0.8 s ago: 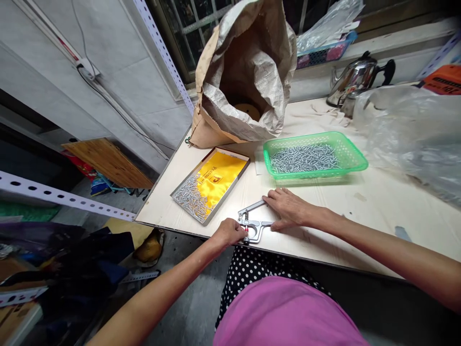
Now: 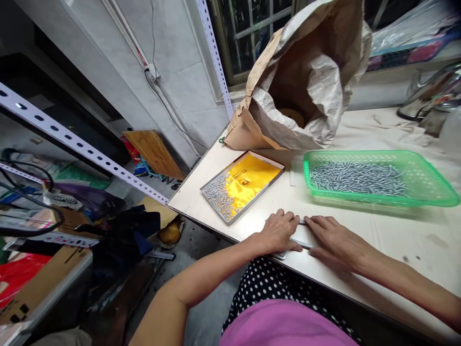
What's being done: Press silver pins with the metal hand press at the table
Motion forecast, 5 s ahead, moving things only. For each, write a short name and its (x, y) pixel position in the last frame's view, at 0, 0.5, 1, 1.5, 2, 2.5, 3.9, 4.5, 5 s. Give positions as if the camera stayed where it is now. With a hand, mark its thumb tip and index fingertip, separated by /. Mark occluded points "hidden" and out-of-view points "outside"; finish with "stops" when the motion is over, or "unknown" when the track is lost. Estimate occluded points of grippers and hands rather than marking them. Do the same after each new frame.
metal hand press: (297, 240) (294, 230) (279, 222) (272, 225) (276, 224) (276, 227) (292, 230) (291, 232) (291, 236)
silver pin: hidden hidden hidden hidden hidden hidden (273, 229) (276, 237) (277, 243)
left hand: (303, 251)/(299, 223) (300, 233)/(294, 228) (315, 256)/(312, 234) (309, 249)/(311, 245) (254, 220)/(260, 218) (225, 183)/(227, 185) (271, 229)/(270, 231) (277, 237)/(277, 240) (279, 245)/(273, 249)
right hand: (311, 243)/(302, 221) (304, 229)/(306, 232) (310, 214)/(306, 209) (288, 211)/(286, 214) (261, 223)/(262, 227) (339, 189)/(330, 181) (316, 244)/(308, 242) (317, 244)/(308, 242) (313, 248)/(307, 246)

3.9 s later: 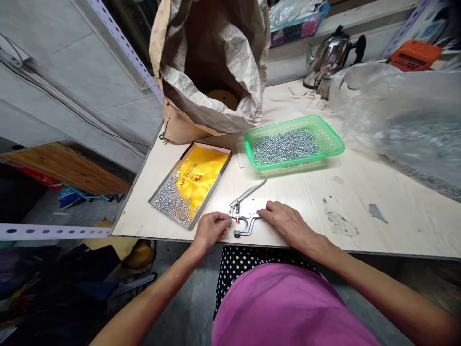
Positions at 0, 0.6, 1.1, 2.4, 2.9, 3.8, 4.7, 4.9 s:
metal hand press: (249, 214) (248, 216) (248, 220) (247, 219) (257, 217) (241, 219) stops
silver pin: (233, 219) (237, 225) (238, 231) (239, 229) hidden hidden hidden hidden
left hand: (231, 220)/(231, 222) (238, 226)/(238, 228) (241, 232)/(236, 239) (242, 228)/(238, 225) (259, 225)/(257, 203) (279, 244)/(276, 225) (287, 254)/(272, 231) (290, 274)/(279, 260)
right hand: (269, 218)/(263, 219) (270, 218)/(264, 218) (268, 223)/(264, 223) (259, 222)/(257, 206) (269, 225)/(266, 205) (266, 194)/(269, 196) (227, 237)/(232, 237) (221, 230)/(225, 233)

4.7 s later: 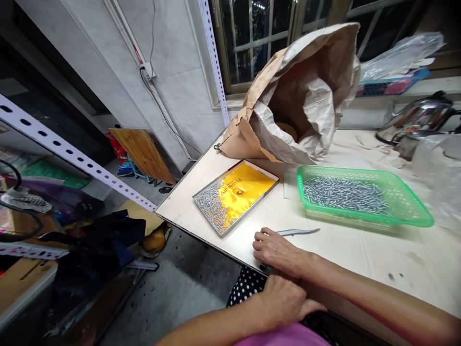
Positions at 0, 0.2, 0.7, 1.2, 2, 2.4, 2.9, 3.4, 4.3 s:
metal hand press: (277, 246) (276, 246) (280, 258) (282, 253) (285, 243) (285, 243) (283, 243) (283, 250) (283, 249)
silver pin: hidden hidden hidden hidden (270, 242) (270, 244) (269, 248) (269, 257) (269, 258)
left hand: (325, 313)/(308, 276) (329, 339)/(316, 315) (221, 189)/(218, 193) (222, 190)/(222, 192) (276, 245)/(268, 249) (274, 245)/(266, 250) (273, 247)/(266, 253) (275, 260)/(264, 261) (270, 253)/(262, 262)
right hand: (257, 258)/(263, 261) (255, 248)/(257, 253) (332, 211)/(328, 209) (298, 264)/(292, 258) (298, 253)/(294, 252) (301, 253)/(297, 255) (301, 254)/(297, 255) (298, 262)/(297, 258) (300, 262)/(302, 244)

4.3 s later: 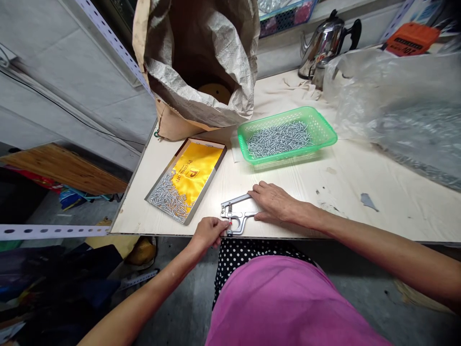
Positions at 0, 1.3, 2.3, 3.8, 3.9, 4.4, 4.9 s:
metal hand press: (240, 212) (235, 204) (231, 212) stops
left hand: (230, 221)/(226, 232) (258, 219)/(254, 201) (263, 234)/(265, 230) (175, 194)/(173, 197) (174, 196)/(171, 196) (170, 203)/(174, 202) (169, 195)/(172, 198)
right hand: (256, 216)/(254, 201) (257, 201)/(255, 194) (213, 219)/(216, 222) (173, 189)/(171, 187) (168, 192)/(168, 193) (187, 190)/(187, 192) (176, 190)/(175, 190)

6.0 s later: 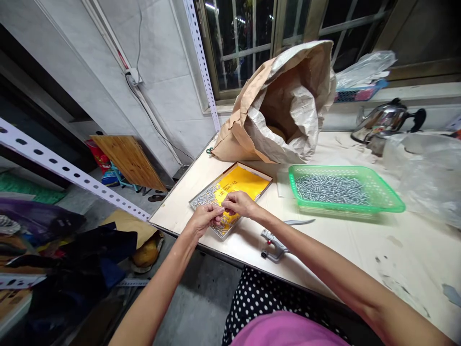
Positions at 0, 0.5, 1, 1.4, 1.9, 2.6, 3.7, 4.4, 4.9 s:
metal hand press: (277, 243) (277, 243) (282, 242) (280, 243) (279, 245) (277, 246) (294, 247) (275, 243) (279, 240)
silver pin: hidden hidden (264, 237) (269, 242) (271, 252) (271, 257) hidden hidden hidden
left hand: (228, 209)/(221, 213) (225, 208)/(223, 211) (270, 239)/(264, 241) (271, 242)/(267, 247) (277, 255)/(268, 257) (274, 260)/(269, 262) (298, 256)/(298, 237) (319, 281)/(317, 256) (331, 300)/(315, 262)
right hand: (222, 204)/(226, 210) (219, 212)/(214, 208) (294, 251)/(286, 239) (305, 255)/(302, 255) (306, 256)/(305, 258) (299, 258)/(289, 223) (306, 256)/(305, 241) (306, 226)/(305, 228) (269, 258)/(274, 258)

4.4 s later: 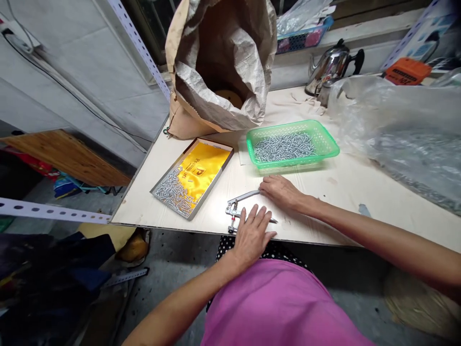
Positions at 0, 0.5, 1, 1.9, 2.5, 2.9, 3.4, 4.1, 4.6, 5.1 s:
metal hand press: (238, 210) (240, 206) (240, 207) (246, 211) (247, 207) (248, 208) (248, 211) (246, 212) (257, 209) (259, 201)
silver pin: hidden hidden hidden hidden (236, 213) (238, 215) (238, 221) (237, 224) hidden hidden
left hand: (272, 231)/(270, 212) (281, 243)/(270, 217) (290, 245)/(276, 221) (191, 181)/(192, 185) (240, 211)/(235, 217) (243, 215)/(232, 220) (245, 222)/(233, 227) (242, 224)/(232, 229) (257, 219)/(259, 197) (260, 206)/(256, 202)
right hand: (262, 188)/(263, 190) (232, 225)/(235, 224) (227, 218)/(227, 218) (262, 215)/(260, 215) (267, 213)/(264, 216) (269, 212)/(265, 216) (266, 215)/(264, 216) (260, 218)/(258, 195) (265, 221)/(262, 199) (266, 203)/(266, 203)

